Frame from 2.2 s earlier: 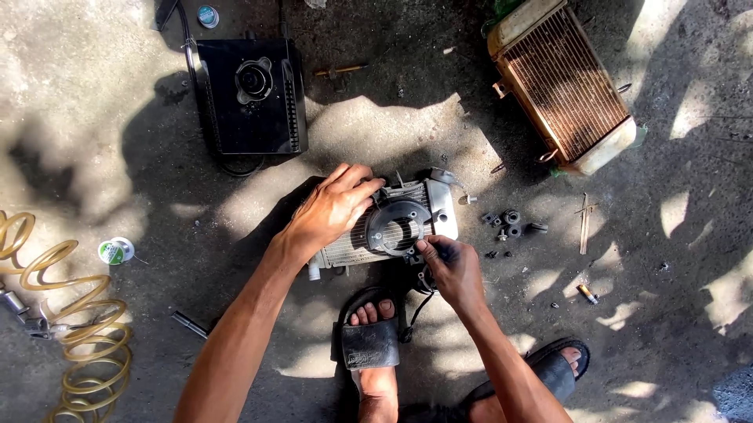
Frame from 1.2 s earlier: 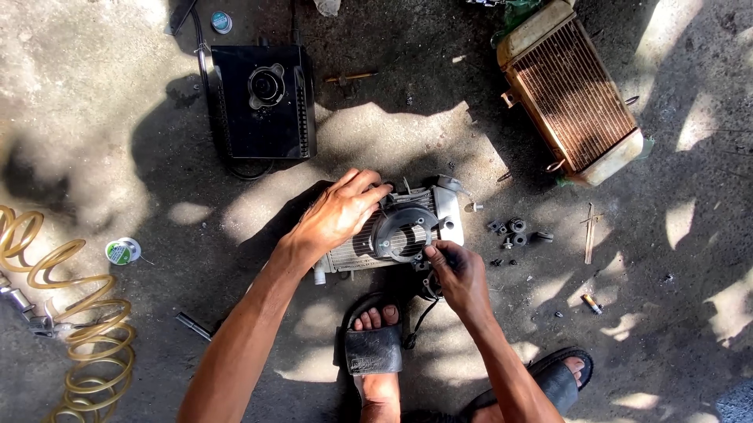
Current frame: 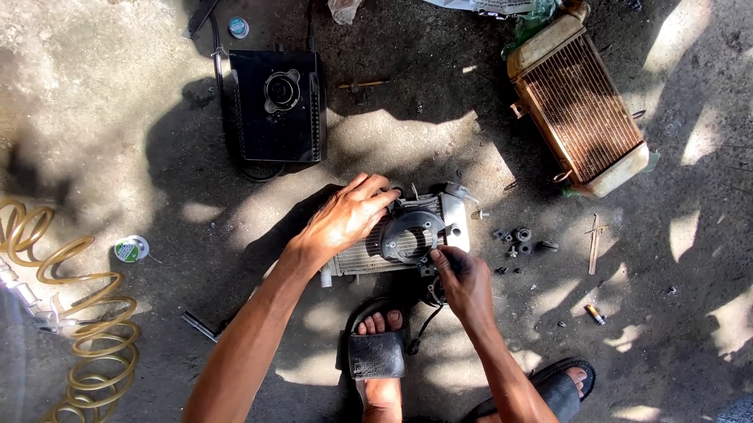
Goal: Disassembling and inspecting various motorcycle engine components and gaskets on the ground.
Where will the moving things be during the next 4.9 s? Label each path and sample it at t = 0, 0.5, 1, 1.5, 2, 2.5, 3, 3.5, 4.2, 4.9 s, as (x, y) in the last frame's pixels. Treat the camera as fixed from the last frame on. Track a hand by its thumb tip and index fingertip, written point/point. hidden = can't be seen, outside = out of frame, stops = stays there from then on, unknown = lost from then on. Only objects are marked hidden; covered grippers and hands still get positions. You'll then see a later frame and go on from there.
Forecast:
black ring-shaped fan bracket: (412, 236) (413, 236) (415, 247) (429, 271) (437, 273) (437, 273) (436, 272) (440, 272) (440, 269) (429, 260)
left hand: (380, 212)/(394, 199) (381, 212)/(395, 200) (383, 222)/(409, 208) (400, 272)/(431, 243) (388, 307)/(437, 254) (390, 310)/(436, 258) (390, 303)/(435, 257) (392, 310)/(440, 256) (389, 307)/(435, 255) (401, 256)/(420, 239)
right hand: (432, 253)/(432, 254) (424, 253)/(429, 257) (427, 263)/(430, 265) (444, 282)/(440, 274) (448, 283)/(445, 273) (448, 282)/(445, 273) (448, 283)/(446, 271) (450, 281)/(449, 271) (450, 281)/(449, 271) (443, 273)/(441, 265)

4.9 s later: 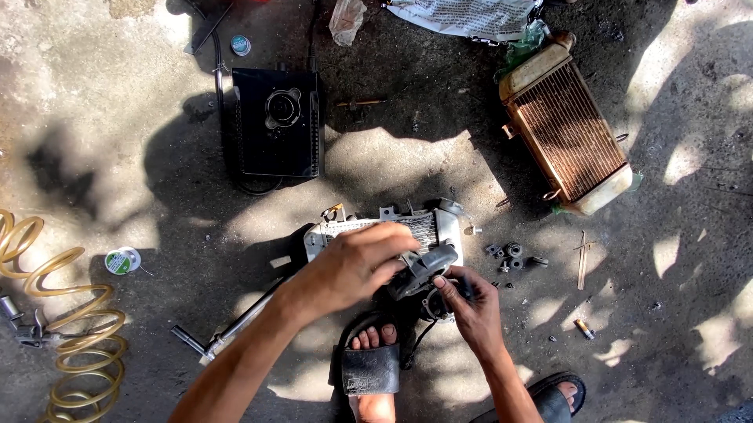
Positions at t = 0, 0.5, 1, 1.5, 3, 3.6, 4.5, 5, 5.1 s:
black ring-shaped fan bracket: (424, 271) (411, 256) (408, 249) stops
left hand: (396, 267)/(415, 250) (382, 235)/(394, 218) (380, 227)/(387, 214) (382, 227)/(389, 213) (400, 280)/(415, 244) (394, 272)/(401, 231) (393, 272)/(390, 222) stops
right hand: (437, 284)/(435, 276) (422, 270)/(427, 272) (421, 264)/(426, 271) (420, 265)/(424, 271) (420, 261)/(424, 267) (418, 263)/(421, 270) (418, 264)/(423, 269) (421, 264)/(423, 268) (433, 265)/(431, 265)

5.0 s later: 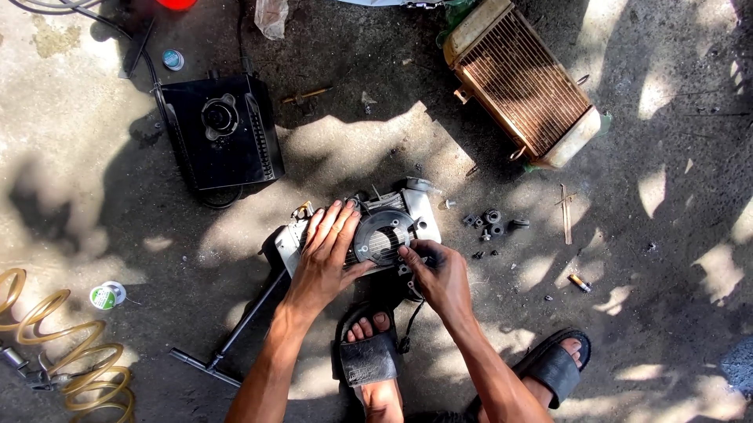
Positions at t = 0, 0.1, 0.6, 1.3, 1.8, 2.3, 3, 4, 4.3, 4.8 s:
small fan motor with black cable: (416, 287) (416, 287) (433, 281) (435, 271) stops
right hand: (397, 250)/(402, 254) (409, 249)/(409, 249) (432, 279)/(437, 260) (410, 276)/(418, 266) (403, 277)/(410, 268) (397, 283)/(412, 265) (399, 283)/(410, 262) (401, 278)/(412, 257) stops

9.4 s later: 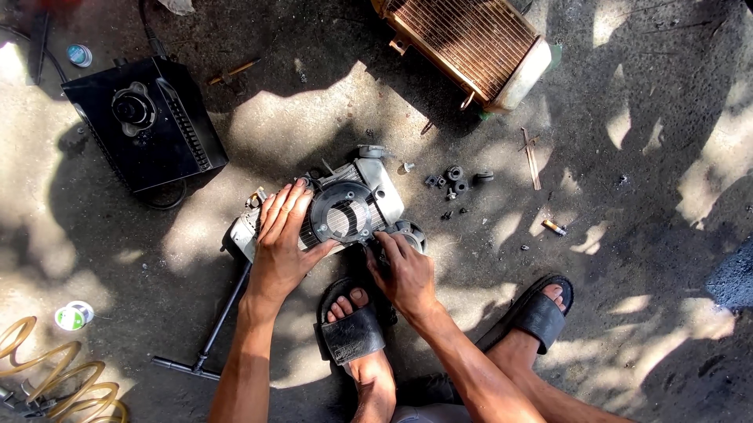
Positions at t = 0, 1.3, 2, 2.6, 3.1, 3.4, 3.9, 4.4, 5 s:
small fan motor with black cable: (405, 240) (394, 253) (391, 261) (391, 249) (395, 250) stops
right hand: (370, 250)/(375, 235) (375, 256)/(373, 239) (363, 266)/(373, 241) (366, 251)/(376, 231) (387, 260)/(371, 230) (376, 262)/(386, 226) (376, 267)/(369, 246) (381, 263)/(374, 245) (381, 258)/(376, 243)

